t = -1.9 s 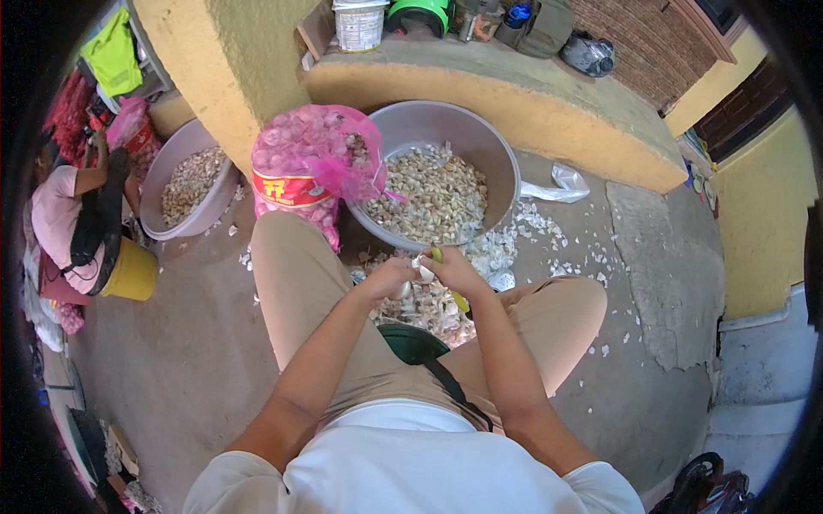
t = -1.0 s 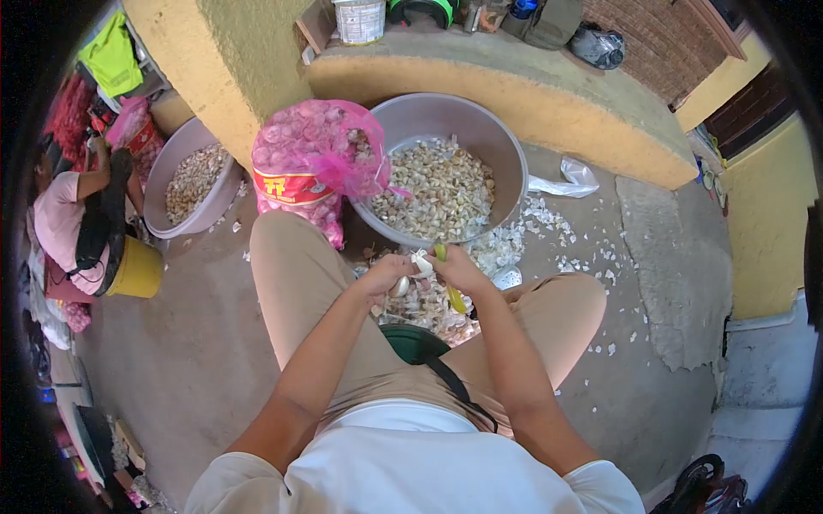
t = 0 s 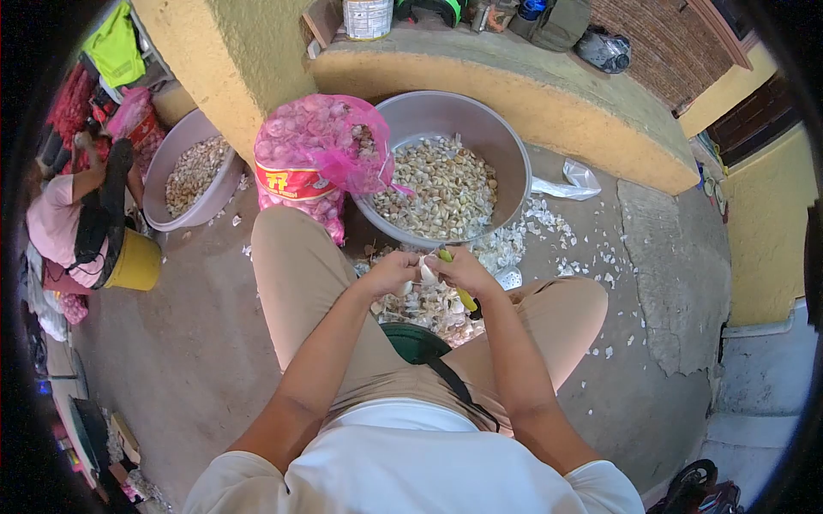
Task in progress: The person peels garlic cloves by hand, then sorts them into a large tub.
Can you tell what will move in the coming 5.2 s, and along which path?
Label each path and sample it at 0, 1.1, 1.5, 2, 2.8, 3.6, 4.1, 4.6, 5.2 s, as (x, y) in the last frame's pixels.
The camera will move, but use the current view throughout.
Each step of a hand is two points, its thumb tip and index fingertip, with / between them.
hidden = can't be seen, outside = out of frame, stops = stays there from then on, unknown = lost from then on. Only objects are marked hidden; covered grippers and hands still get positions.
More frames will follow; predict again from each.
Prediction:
small knife with yellow-green handle: (462, 292) (457, 289) (449, 256) (453, 292) (444, 258) (465, 288) (451, 291) (446, 253) (480, 284)
white garlic piece: (426, 267) (429, 270) (428, 266) (424, 264) (412, 265) (417, 249) (414, 248) (406, 241) (404, 240)
left hand: (426, 274)/(429, 275) (433, 272)/(435, 278) (431, 266)/(436, 271) (418, 242)/(430, 262) (413, 246)/(426, 261) (420, 250)/(422, 252) (416, 249)/(410, 246) (411, 243)/(403, 251) (412, 241)/(411, 246)
right hand: (426, 260)/(433, 270) (428, 256)/(433, 267) (427, 248)/(433, 259) (429, 249)/(425, 259) (428, 247)/(435, 249) (433, 239)/(434, 238) (424, 256)/(426, 251) (428, 253)/(435, 249) (457, 248)/(457, 249)

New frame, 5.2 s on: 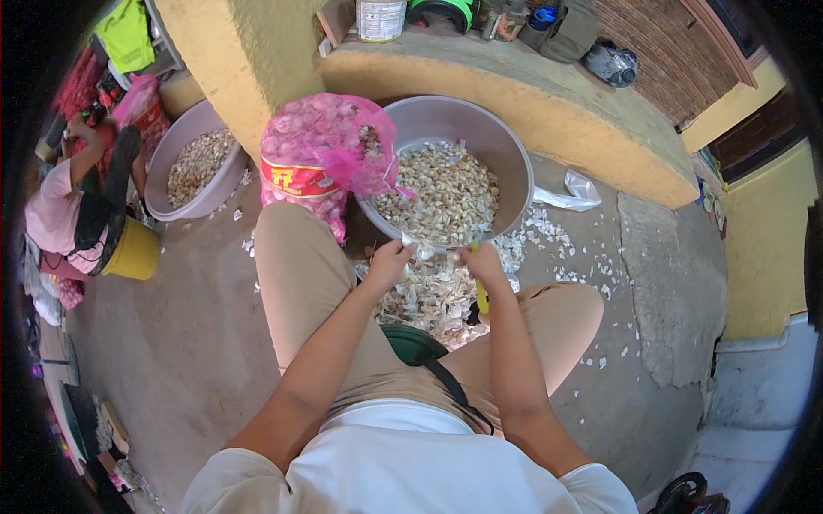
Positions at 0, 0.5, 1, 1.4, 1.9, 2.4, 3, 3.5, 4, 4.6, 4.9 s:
small knife with yellow-green handle: (480, 289) (461, 295) (457, 294) (444, 295) (433, 299) (447, 288) (454, 292) (464, 293) (450, 294) (457, 296) (477, 299)
white garlic piece: (408, 243) (425, 262) (427, 260) (428, 257) (431, 259) (426, 258) (426, 254) (435, 262) (433, 253) (436, 262) (430, 265)
left hand: (416, 243)/(414, 249) (430, 273)/(419, 267) (431, 273)/(426, 276) (433, 266)/(424, 272) (433, 267)/(426, 272) (427, 265)/(422, 268) (429, 262)/(417, 255) (433, 268)/(428, 274) (427, 261)/(425, 259) (400, 241)/(401, 249) (416, 270)/(406, 261)
right hand: (459, 252)/(458, 254) (427, 262)/(432, 268) (427, 257)/(433, 262) (432, 248)/(435, 261) (436, 248)/(438, 260) (453, 234)/(452, 245) (435, 249)/(436, 253) (439, 257)/(437, 262) (431, 251)/(431, 256) (441, 253)/(436, 259) (443, 269)/(448, 267)

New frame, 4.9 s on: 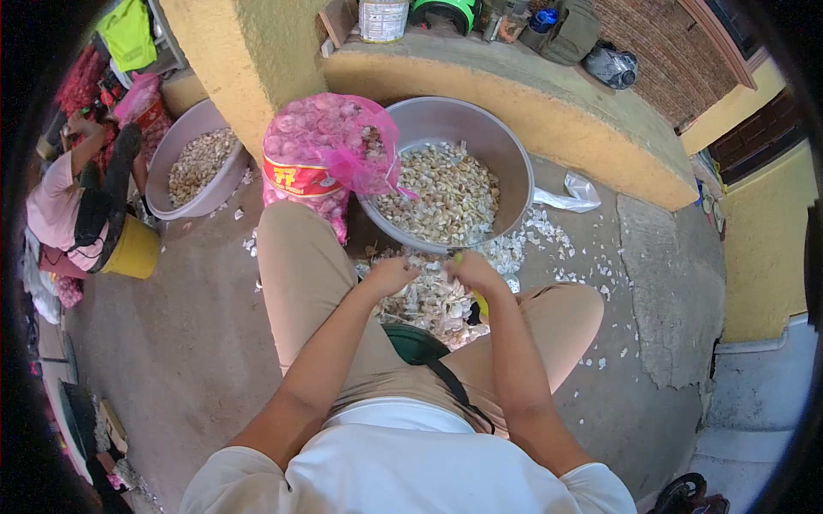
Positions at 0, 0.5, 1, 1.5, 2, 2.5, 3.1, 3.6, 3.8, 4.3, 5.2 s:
small knife with yellow-green handle: (478, 298) (461, 309) (453, 306) (439, 300) (443, 263) (439, 263) (426, 271) (466, 311) (454, 308) (450, 304) (465, 308)
white garlic piece: (432, 263) (422, 268) (425, 256) (424, 256) (422, 253) (420, 256) (410, 251) (412, 248) (418, 255) (421, 250) (425, 265)
left hand: (418, 269)/(407, 261) (415, 249)/(424, 252) (416, 245)/(421, 259) (414, 240)/(426, 255) (413, 243)/(424, 255) (414, 246)/(425, 254) (400, 238)/(412, 247) (410, 243)/(411, 238) (423, 260)/(425, 246) (422, 251)/(420, 239) (424, 255)/(422, 258)
right hand: (445, 268)/(450, 266) (412, 280)/(420, 257) (419, 262)/(424, 252) (425, 252)/(428, 251) (424, 259)/(424, 246) (428, 262)/(430, 253) (427, 272)/(422, 260) (425, 256)/(427, 263) (424, 255)/(418, 271) (423, 259)/(423, 270) (424, 267)/(432, 281)

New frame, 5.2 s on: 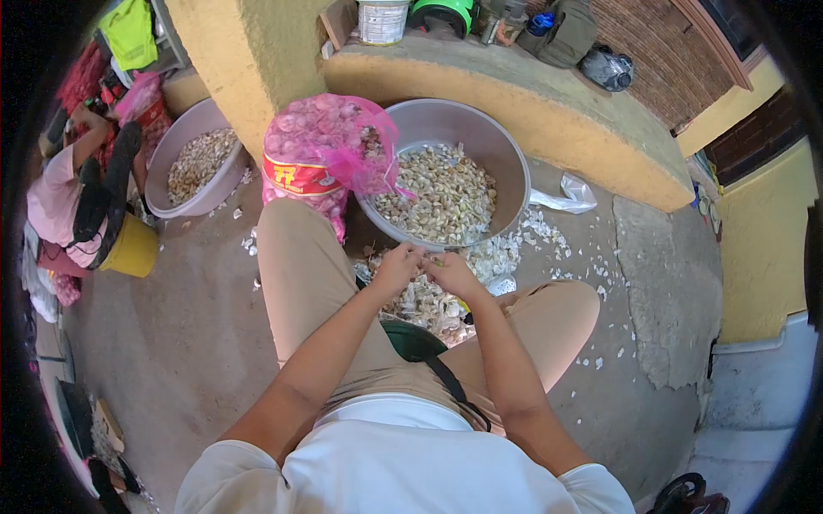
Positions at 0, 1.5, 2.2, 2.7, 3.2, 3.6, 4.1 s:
small knife with yellow-green handle: (463, 303) (456, 300) (448, 295) (440, 294) stops
right hand: (422, 262)/(430, 276) (420, 258)/(425, 240) (422, 258)/(428, 250) stops

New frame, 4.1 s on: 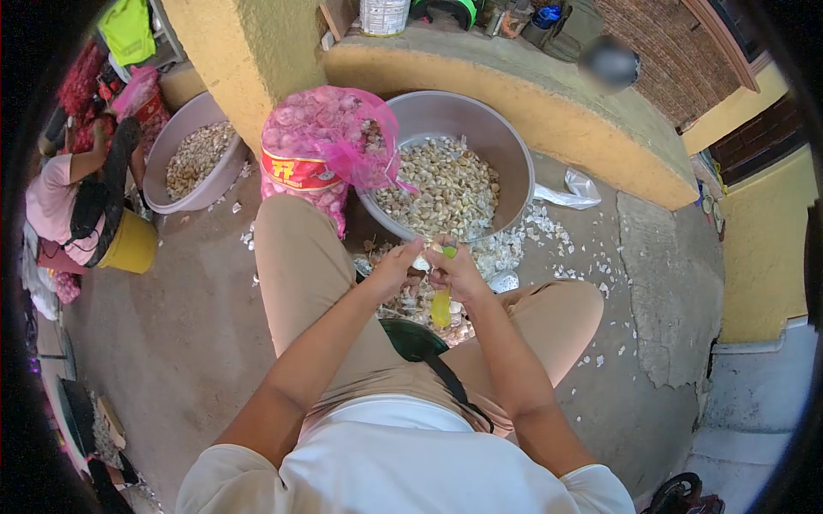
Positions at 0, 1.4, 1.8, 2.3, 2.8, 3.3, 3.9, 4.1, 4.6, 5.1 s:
small knife with yellow-green handle: (442, 298) (455, 299) (451, 300) (457, 298) (461, 302) (456, 304) (443, 305) (449, 305) (437, 308) (468, 303)
white garlic piece: (420, 261) (440, 250) (432, 250) (427, 254) (431, 260) (426, 260) (425, 259) (424, 255) (424, 261) (433, 266)
left hand: (418, 239)/(430, 255) (400, 219)/(405, 236) (425, 246)/(420, 249) (416, 247)/(411, 244) (433, 260)/(429, 257) (432, 257)/(426, 258) (430, 258)/(420, 253) (430, 254)/(422, 257) (433, 258)/(423, 255) (440, 275)/(433, 258)
right hand: (427, 250)/(433, 248) (444, 240)/(435, 250) (434, 242)/(427, 242) (429, 252)/(428, 257) (439, 252)/(438, 260) (437, 252)/(431, 260) (434, 247)/(432, 255) (436, 248)/(433, 255) (436, 246)/(435, 255) (442, 250)/(446, 265)

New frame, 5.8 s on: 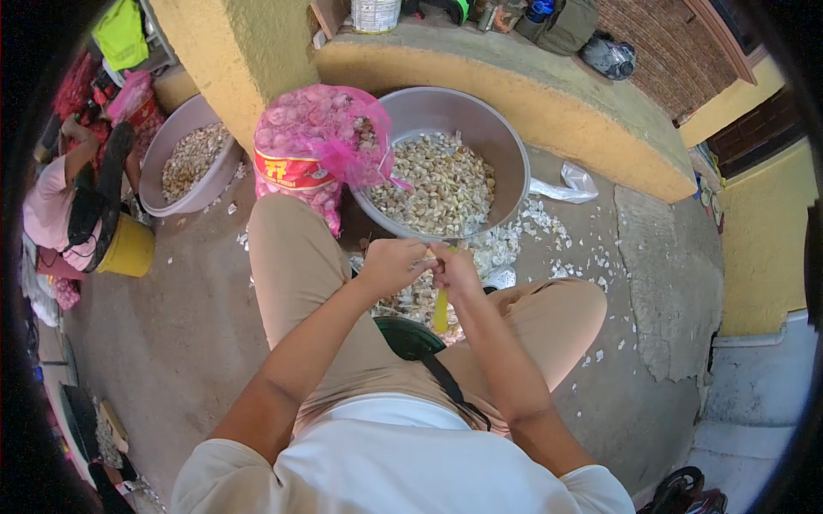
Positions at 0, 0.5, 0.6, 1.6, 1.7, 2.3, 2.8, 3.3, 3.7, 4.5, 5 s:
small knife with yellow-green handle: (442, 301) (445, 286) (447, 287) (438, 257) (439, 257) (444, 251) (449, 251) (437, 259) (427, 291) (442, 285) (435, 282)
white garlic piece: (431, 256) (449, 233) (443, 233) (408, 253) (409, 254) (418, 239) (421, 244) (413, 246) (415, 248) (423, 236) (409, 227)
left hand: (433, 267)/(418, 259) (424, 261)/(410, 255) (426, 268)/(407, 260) (404, 231)/(424, 243) (407, 235)/(425, 248) (416, 240)/(428, 244) (421, 243)/(429, 249) (416, 240)/(421, 243) (414, 239)/(418, 243) (404, 224)/(413, 235) (394, 217)/(412, 223)
right hand: (433, 241)/(433, 252) (459, 226)/(450, 234) (452, 228)/(445, 237) (416, 262)/(420, 251) (419, 262)/(423, 253) (426, 245)/(433, 241) (433, 237)/(432, 244) (424, 240)/(423, 245) (428, 238)/(419, 254) (440, 228)/(436, 242) (454, 223)/(447, 236)

